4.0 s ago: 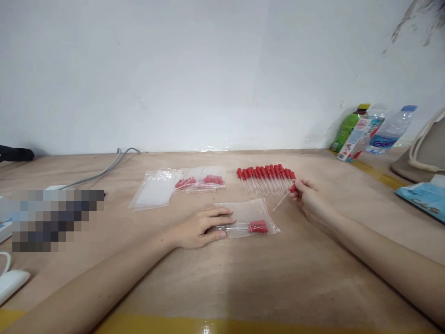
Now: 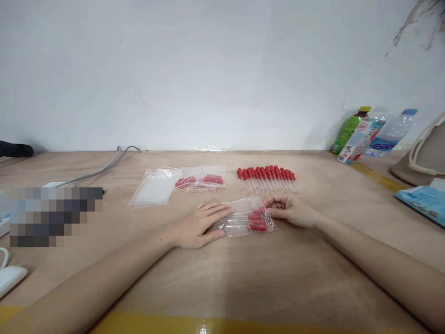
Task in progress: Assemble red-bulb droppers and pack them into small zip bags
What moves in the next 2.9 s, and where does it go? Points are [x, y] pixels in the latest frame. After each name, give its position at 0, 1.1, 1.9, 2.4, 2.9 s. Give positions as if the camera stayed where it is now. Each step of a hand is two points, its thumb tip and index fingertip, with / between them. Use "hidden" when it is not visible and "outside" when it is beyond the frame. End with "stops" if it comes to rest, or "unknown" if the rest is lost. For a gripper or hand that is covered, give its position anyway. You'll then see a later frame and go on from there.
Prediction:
right hand: [265, 212]/[263, 210] [259, 210]/[259, 209] [283, 175]/[282, 175] [279, 167]/[282, 170] unknown

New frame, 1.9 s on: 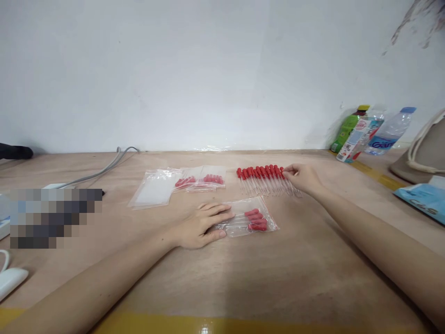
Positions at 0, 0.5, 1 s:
right hand: [283, 174]/[282, 174] [279, 166]/[281, 170] unknown

